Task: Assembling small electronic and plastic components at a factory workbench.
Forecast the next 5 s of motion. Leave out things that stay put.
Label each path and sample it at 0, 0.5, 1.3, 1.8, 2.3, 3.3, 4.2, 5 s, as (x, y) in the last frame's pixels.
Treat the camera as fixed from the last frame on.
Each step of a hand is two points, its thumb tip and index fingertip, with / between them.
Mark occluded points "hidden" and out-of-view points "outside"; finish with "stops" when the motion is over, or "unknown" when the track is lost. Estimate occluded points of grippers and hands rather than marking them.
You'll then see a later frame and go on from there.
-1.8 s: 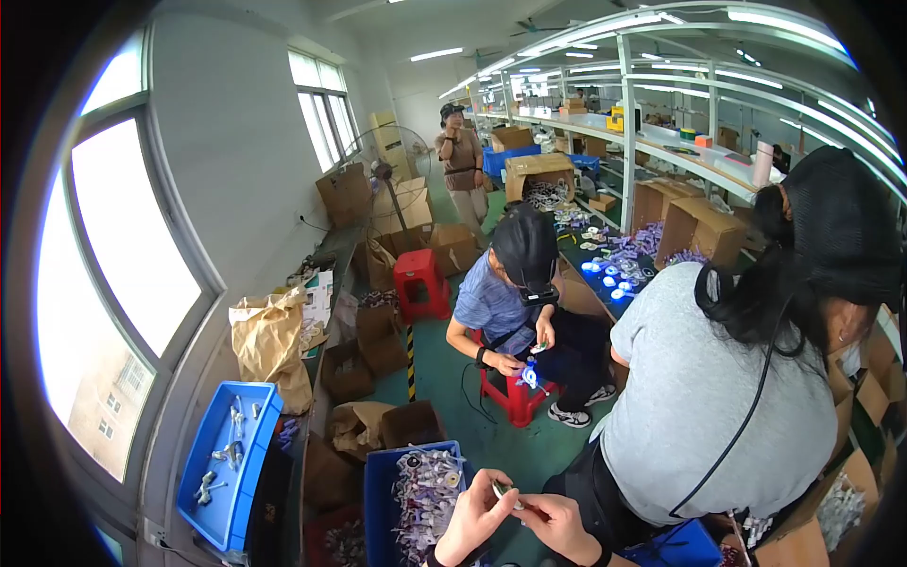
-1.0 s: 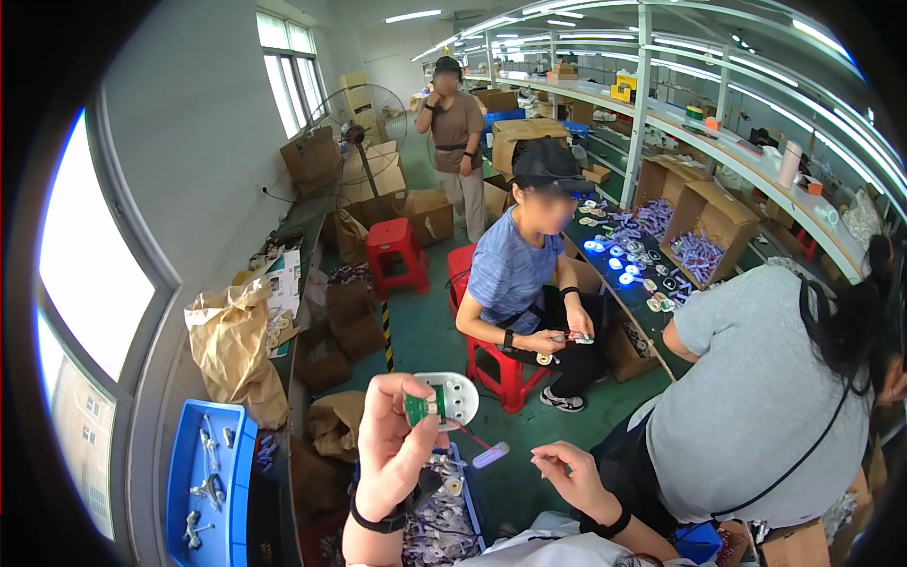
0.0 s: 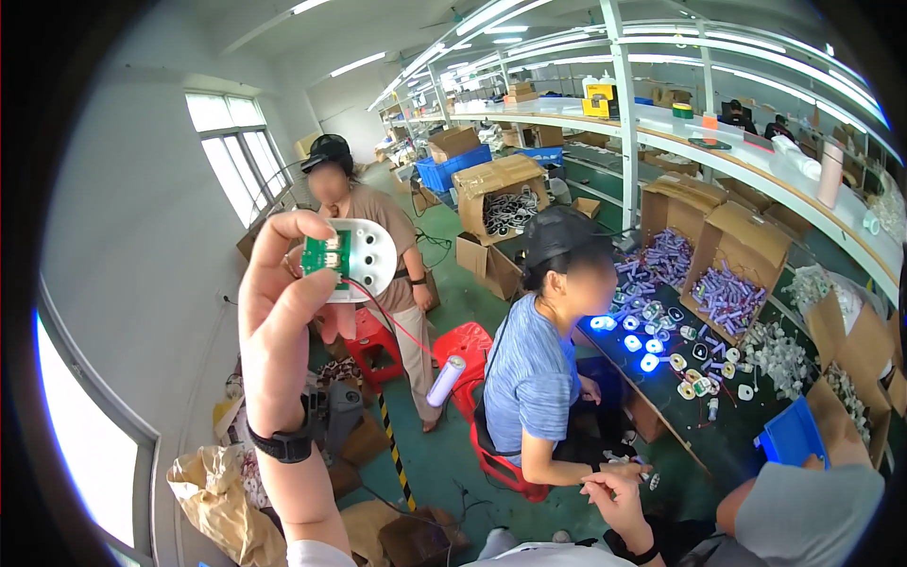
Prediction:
white housing with green circuit board and wired battery: (350, 259) (373, 292) (419, 284) (453, 253) (456, 247) (454, 225) (509, 225) (480, 214)
left hand: (320, 270)/(322, 231) (366, 295)/(365, 285) (415, 289)/(415, 278) (449, 257)/(450, 246) (449, 249)/(453, 244) (451, 224)/(456, 221) (505, 226)/(512, 226) (476, 222)/(481, 218)
right hand: (590, 486)/(588, 480) (494, 431)/(490, 428) (446, 360)/(447, 356) (484, 348)/(484, 346) (479, 293)/(483, 295) (579, 284)/(587, 286) (565, 257)/(567, 256) (479, 218)/(481, 215)

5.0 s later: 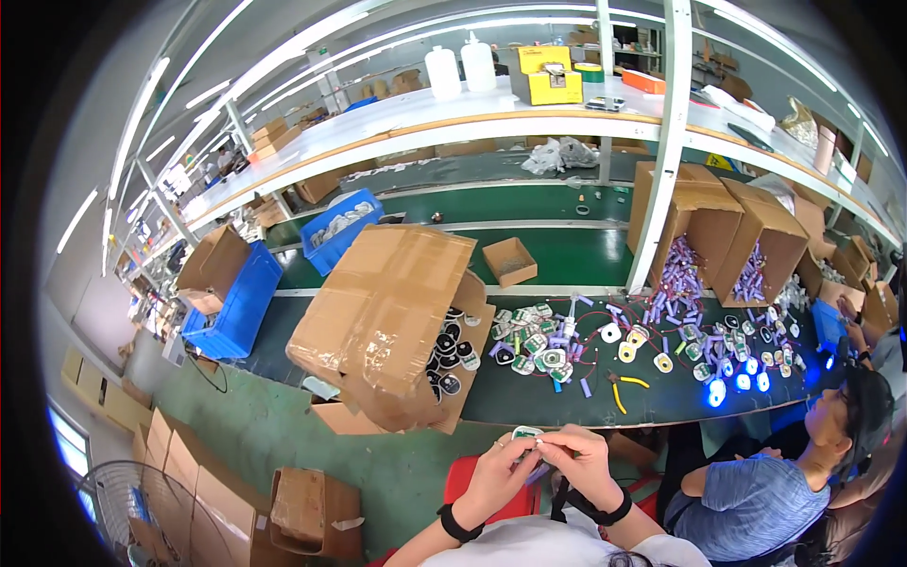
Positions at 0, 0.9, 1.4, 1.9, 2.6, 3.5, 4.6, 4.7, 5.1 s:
white housing with green circuit board and wired battery: (526, 435) (511, 442) (515, 437) (518, 434) (517, 437) (494, 409) (477, 396) (476, 396) (490, 402)
white LED module with red wire: hidden hidden hidden hidden hidden (535, 445) (560, 459) stops
left hand: (536, 454)/(538, 441) (519, 454)/(517, 431) (522, 443)/(514, 431) (520, 443)/(517, 432) (520, 444)/(515, 435) (489, 410)/(491, 409) (473, 394)/(476, 399) (473, 395)/(476, 399) (484, 399)/(486, 405)
right hand: (547, 446)/(544, 437) (531, 444)/(533, 443) (538, 437)/(539, 439) (539, 436)/(540, 439) (535, 443)/(535, 442) (526, 453)/(514, 435) (552, 438)/(547, 442) stops

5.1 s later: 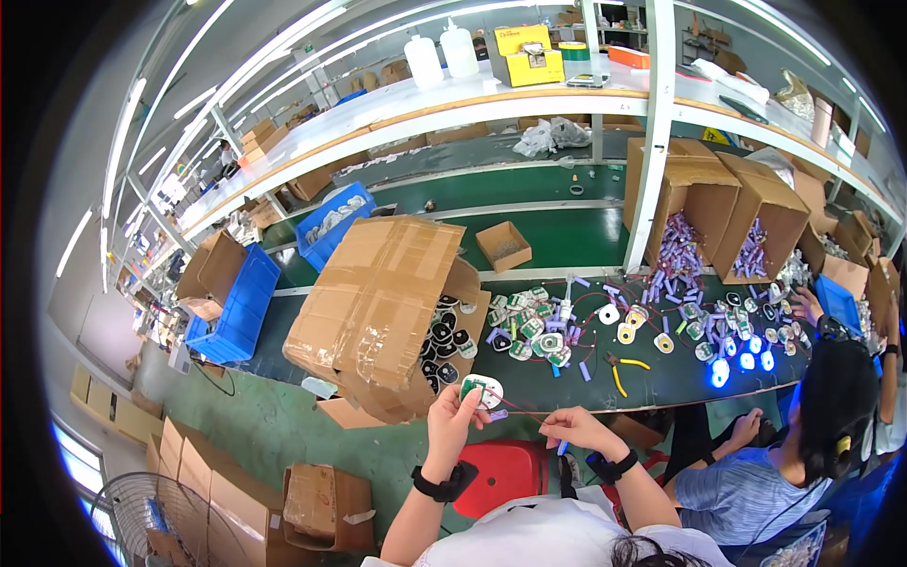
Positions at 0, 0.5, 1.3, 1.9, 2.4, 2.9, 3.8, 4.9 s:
white housing with green circuit board and wired battery: (482, 391) (512, 398) (531, 399) (537, 399) (539, 399) (542, 401) (576, 395) hidden
white LED module with red wire: (564, 447) (562, 436) hidden hidden hidden hidden (590, 435) hidden
left hand: (475, 389)/(479, 394) (506, 397)/(508, 401) (529, 399)/(527, 401) (536, 401)/(535, 398) (537, 400)/(536, 397) (541, 402)/(539, 402) (553, 415)/(552, 400) (483, 435)/(484, 427)
right hand: (546, 429)/(544, 432) (549, 416)/(542, 413) unknown

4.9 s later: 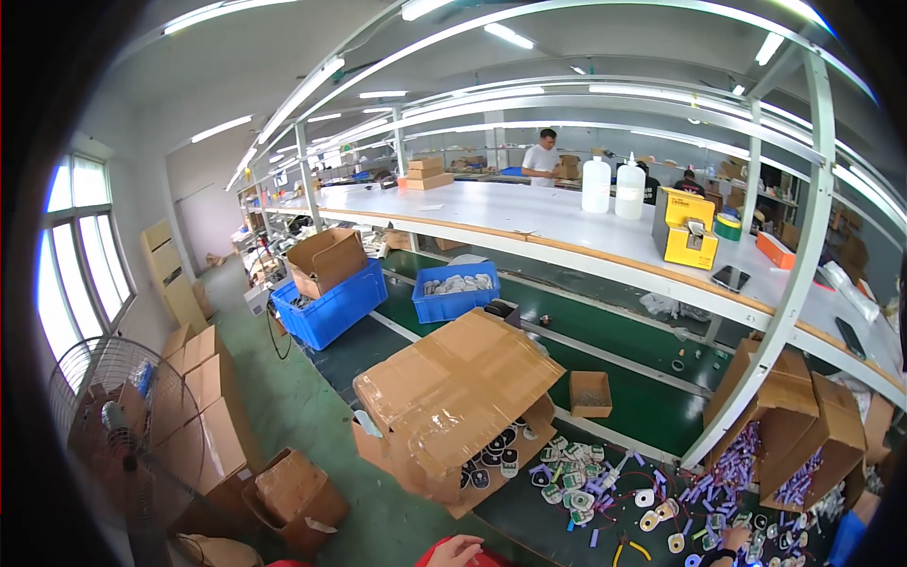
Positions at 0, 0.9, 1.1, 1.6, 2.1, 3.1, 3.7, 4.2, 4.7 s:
left hand: (477, 548)/(482, 542) outside outside outside outside (475, 527)/(477, 518) (466, 561)/(469, 558) outside/(473, 562) outside/(503, 558)
right hand: (737, 521)/(738, 523) outside outside/(622, 566) outside outside outside outside outside outside

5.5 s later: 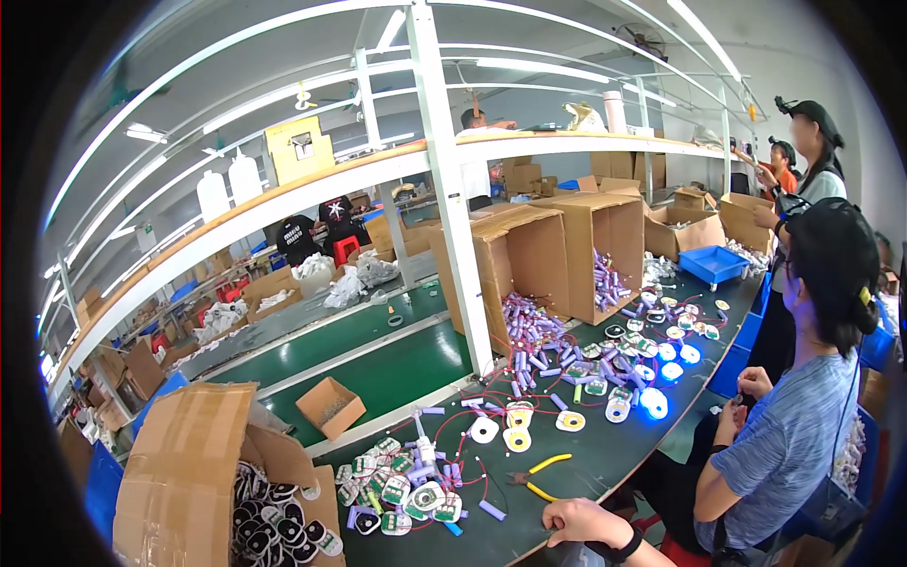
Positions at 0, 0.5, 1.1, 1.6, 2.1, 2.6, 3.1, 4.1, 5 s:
white housing with green circuit board and red wires: (427, 498) (427, 498) (427, 498) (427, 498) (434, 482) (440, 468) (433, 473) (288, 530) (512, 551)
small glue bottle with white nozzle: (425, 448) (425, 448) (425, 448) (425, 448) (426, 446) (468, 397) (441, 423) (402, 531) outside
purple cylindrical battery: hidden (415, 479) (420, 474) (425, 475) (450, 493) (424, 484) hidden hidden hidden
left hand: outside (380, 530)/(371, 500) (426, 482)/(415, 472) (430, 485)/(422, 479) (453, 500)/(450, 490) (437, 491)/(429, 482) (455, 500)/(425, 464) (285, 527)/(284, 516) (520, 546)/(514, 527)
right hand: (552, 544)/(554, 526) (538, 491)/(536, 468) (437, 463)/(445, 457) (436, 455)/(454, 457) (431, 458)/(445, 453) (474, 402)/(460, 401) (456, 430)/(436, 422) (426, 530)/(401, 548) outside

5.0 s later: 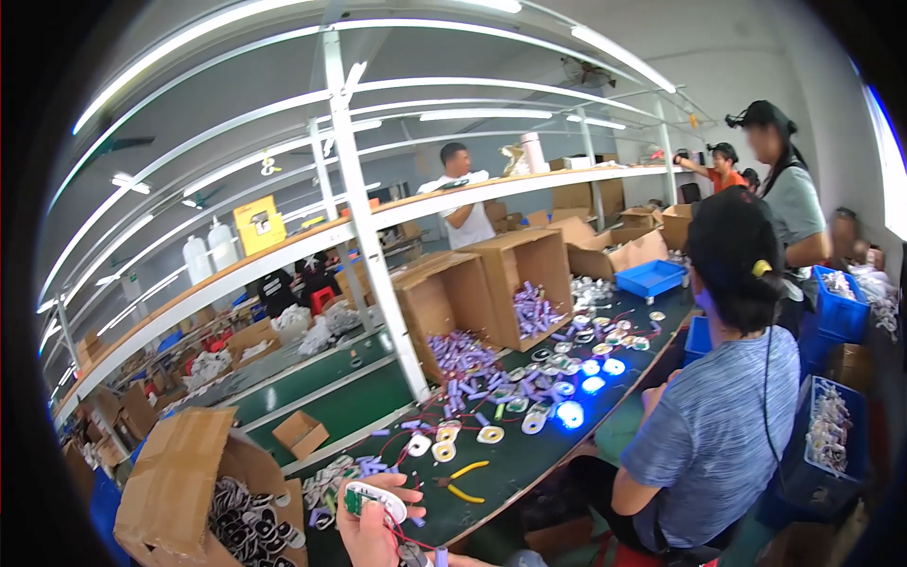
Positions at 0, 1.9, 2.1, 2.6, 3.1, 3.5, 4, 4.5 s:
white housing with green circuit board and red wires: (374, 500) hidden hidden (772, 520) hidden hidden hidden hidden
left hand: (379, 497)/(382, 487) (558, 419)/(573, 420) (567, 420)/(581, 415) (776, 525)/(782, 522) unknown
right hand: outside/(414, 558) (567, 480)/(571, 476) (590, 478)/(595, 472) outside unknown

